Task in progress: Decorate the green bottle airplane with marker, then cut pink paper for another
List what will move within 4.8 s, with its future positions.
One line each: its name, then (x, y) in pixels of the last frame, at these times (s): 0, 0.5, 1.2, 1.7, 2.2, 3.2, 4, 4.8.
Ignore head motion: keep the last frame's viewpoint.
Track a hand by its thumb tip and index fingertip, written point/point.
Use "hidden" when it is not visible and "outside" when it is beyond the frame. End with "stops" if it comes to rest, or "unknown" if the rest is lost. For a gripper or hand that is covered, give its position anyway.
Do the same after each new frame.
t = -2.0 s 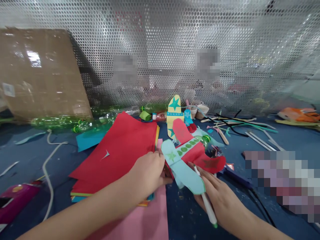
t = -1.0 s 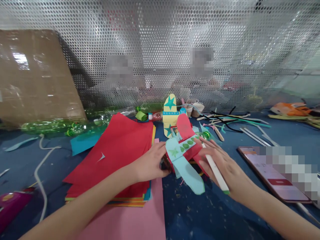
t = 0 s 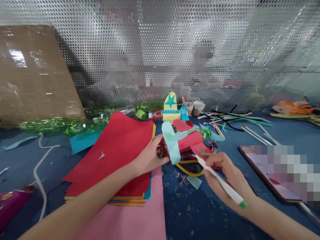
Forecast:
green bottle airplane with red and light blue paper: (186, 140) (194, 147) stops
white marker with green end: (221, 182) (209, 181) (203, 178) (201, 177) (211, 176) (204, 184) (204, 177) (212, 182)
left hand: (171, 157)/(171, 136) (177, 167)/(177, 145) (181, 169)/(180, 147) (179, 170)/(179, 146) stops
right hand: (208, 168)/(206, 167) (203, 177)/(199, 175) (198, 173)/(195, 174) (196, 172)/(193, 173) (202, 169)/(200, 172) (200, 177)/(198, 182) (197, 171)/(196, 174) (204, 172)/(204, 180)

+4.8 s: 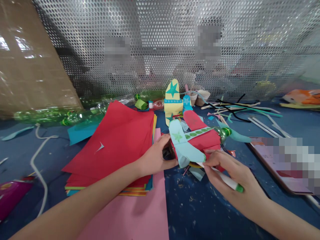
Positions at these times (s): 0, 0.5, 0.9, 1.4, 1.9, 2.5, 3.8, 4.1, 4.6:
green bottle airplane with red and light blue paper: (198, 140) (197, 140) (198, 140) (201, 145) stops
white marker with green end: (218, 175) (212, 174) (205, 170) (218, 180) (216, 175) (216, 174) (218, 174) (214, 173) (217, 181)
left hand: (179, 162)/(181, 139) (179, 163)/(181, 138) (181, 162)/(180, 139) (182, 166)/(184, 142) (180, 168)/(186, 143) (180, 168)/(185, 142) (181, 168)/(187, 141) (181, 167)/(187, 140) (181, 168)/(185, 143)
right hand: (209, 164)/(209, 173) (205, 166)/(203, 172) (198, 166)/(195, 168) (204, 170)/(202, 171) (201, 164)/(203, 169) (202, 165)/(204, 171) (203, 163)/(207, 173) (202, 164)/(202, 170) (200, 169)/(201, 172)

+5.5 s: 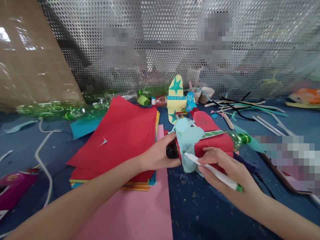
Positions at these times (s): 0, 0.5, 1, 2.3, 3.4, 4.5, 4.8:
white marker with green end: (214, 172) (215, 172) (218, 174) (217, 172) (226, 171) stops
left hand: (184, 162)/(186, 142) (185, 162)/(188, 140) (184, 164)/(188, 141) (185, 163)/(189, 138) stops
right hand: (203, 166)/(202, 170) (203, 165)/(202, 168) (204, 164)/(206, 171) (204, 164)/(206, 171) (209, 159)/(213, 166) stops

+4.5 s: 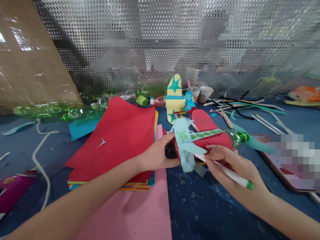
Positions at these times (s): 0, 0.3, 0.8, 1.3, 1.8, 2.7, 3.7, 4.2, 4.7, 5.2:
right hand: (208, 159)/(210, 166) (209, 159)/(210, 165) (206, 160)/(208, 167) (206, 162)/(207, 168) (206, 160)/(207, 167) (206, 160)/(209, 169) (207, 161)/(209, 169) (209, 160)/(213, 169) (207, 162)/(211, 171) (207, 162)/(212, 172)

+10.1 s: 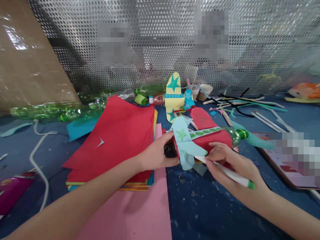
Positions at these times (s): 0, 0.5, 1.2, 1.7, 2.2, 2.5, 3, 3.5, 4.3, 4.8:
green bottle airplane with red and light blue paper: (203, 139) (203, 139) (203, 139) (203, 139) (203, 139) (203, 139) (203, 139) (201, 140) (186, 128) (189, 128)
white marker with green end: (224, 171) (222, 170) (222, 171) (225, 172) (224, 170) (225, 172) (222, 171) (217, 212) (198, 186) (198, 186)
left hand: (182, 162)/(185, 138) (182, 162)/(184, 140) (181, 161)/(184, 139) (182, 162)/(185, 139) (182, 161)/(186, 138) (182, 161)/(185, 137) (182, 162)/(186, 137) (179, 156)/(182, 131) (155, 120)/(158, 108) (187, 130)/(188, 124)
right hand: (209, 160)/(214, 170) (208, 160)/(213, 171) (208, 160)/(213, 170) (209, 160)/(216, 170) (209, 159)/(216, 170) (210, 160)/(217, 171) (208, 161)/(214, 172) (206, 202)/(202, 211) (231, 164)/(217, 160) (243, 157)/(240, 148)

